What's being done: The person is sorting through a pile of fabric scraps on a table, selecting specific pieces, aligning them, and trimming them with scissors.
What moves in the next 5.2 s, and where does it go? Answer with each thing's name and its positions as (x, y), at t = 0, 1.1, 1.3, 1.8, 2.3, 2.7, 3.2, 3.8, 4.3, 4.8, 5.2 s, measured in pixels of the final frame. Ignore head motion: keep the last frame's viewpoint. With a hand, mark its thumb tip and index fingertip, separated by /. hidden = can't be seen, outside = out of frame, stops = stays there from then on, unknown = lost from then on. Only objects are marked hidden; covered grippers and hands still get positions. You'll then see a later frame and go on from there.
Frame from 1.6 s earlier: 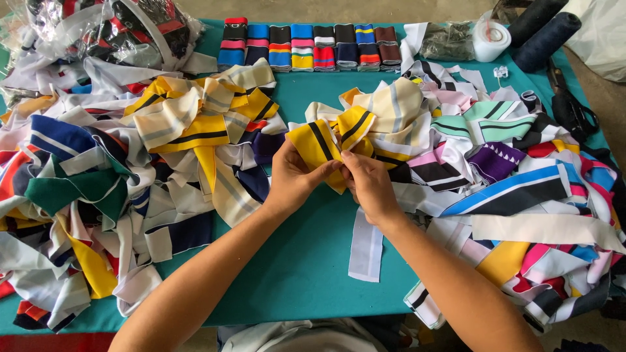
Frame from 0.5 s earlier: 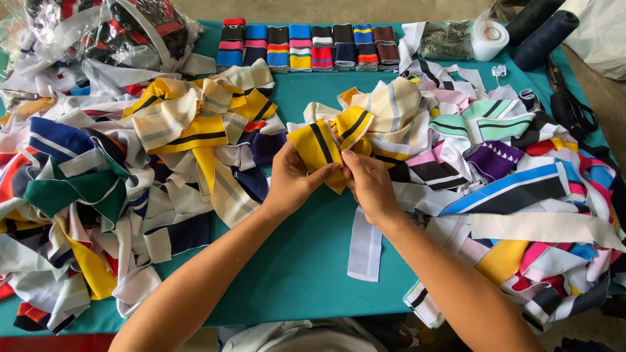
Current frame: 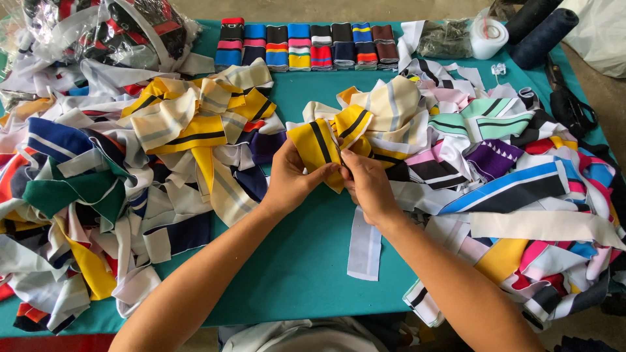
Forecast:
red-handled thread snips: (341, 155) (346, 161) (347, 162) (346, 162) (345, 161) (347, 165) (347, 164) stops
left hand: (339, 166)/(324, 143) (344, 174)/(330, 145) (348, 177)/(335, 146) (343, 171)/(329, 139) (342, 173)/(328, 139) (343, 177)/(330, 140) (345, 178)/(331, 140) (344, 180)/(331, 142) (342, 176)/(329, 139) (346, 186)/(338, 143) (344, 185)/(336, 142)

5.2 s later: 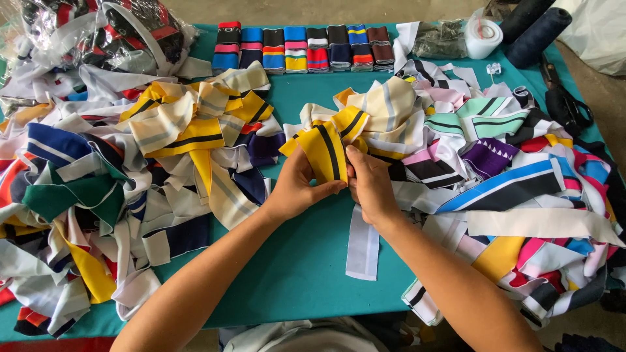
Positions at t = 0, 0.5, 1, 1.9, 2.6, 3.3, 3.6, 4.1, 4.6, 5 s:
yellow fabric strip with black stripe: (327, 150) (329, 151) (329, 153) (326, 152) (317, 148) (322, 157) (319, 160) (318, 157) stops
red-handled thread snips: (349, 168) (351, 168) (353, 168) (373, 139) (374, 151) (353, 155) (350, 154) (364, 149) (352, 149) (344, 158)
left hand: (342, 186)/(334, 144) (344, 191)/(338, 150) (343, 194)/(340, 154) (343, 191)/(338, 155) (277, 118)/(294, 111) (324, 145)/(332, 166) (313, 145)/(315, 167) (328, 150)/(323, 154) (338, 169)/(330, 154) (325, 155)/(324, 149)
right hand: (349, 146)/(346, 174) (350, 145)/(347, 173) (351, 144)/(347, 173) (358, 128)/(356, 150) (354, 162)/(341, 141) (331, 163)/(337, 178) (332, 159)/(335, 170) (343, 146)/(340, 147) (327, 154)/(329, 149) (320, 167)/(327, 176)

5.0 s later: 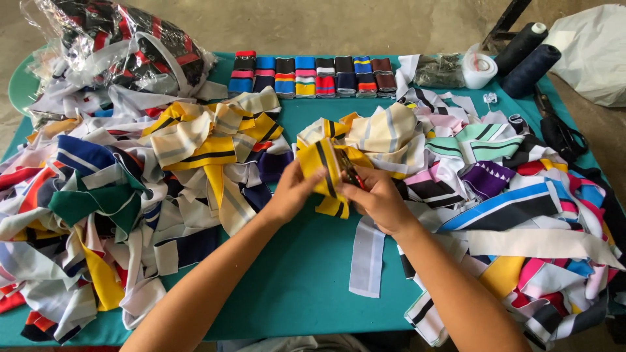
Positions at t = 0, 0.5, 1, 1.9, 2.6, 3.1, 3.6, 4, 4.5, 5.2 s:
yellow fabric strip with black stripe: (325, 170) (334, 175) (339, 191) (328, 178) (328, 174) (322, 168) (313, 159) stops
red-handled thread snips: (350, 173) (361, 163) (370, 166) (353, 167) (357, 171) (364, 152) (352, 167) (344, 178) (356, 167) (348, 172)
left hand: (332, 171)/(331, 165) (338, 174)/(342, 192) (338, 175)/(360, 193) (320, 155)/(330, 175) (338, 167)/(335, 170) (327, 161)/(321, 152) (322, 165)/(310, 141) (333, 172)/(321, 149) (329, 169)/(316, 146) (327, 167)/(313, 143)
right hand: (327, 181)/(334, 190) (336, 171)/(341, 180) (336, 172)/(341, 183) (334, 172)/(336, 179) (333, 171)/(337, 176) (357, 152)/(350, 157) (343, 167)/(343, 200) (344, 167)/(341, 195) (362, 155)/(361, 184) (344, 163)/(357, 204)

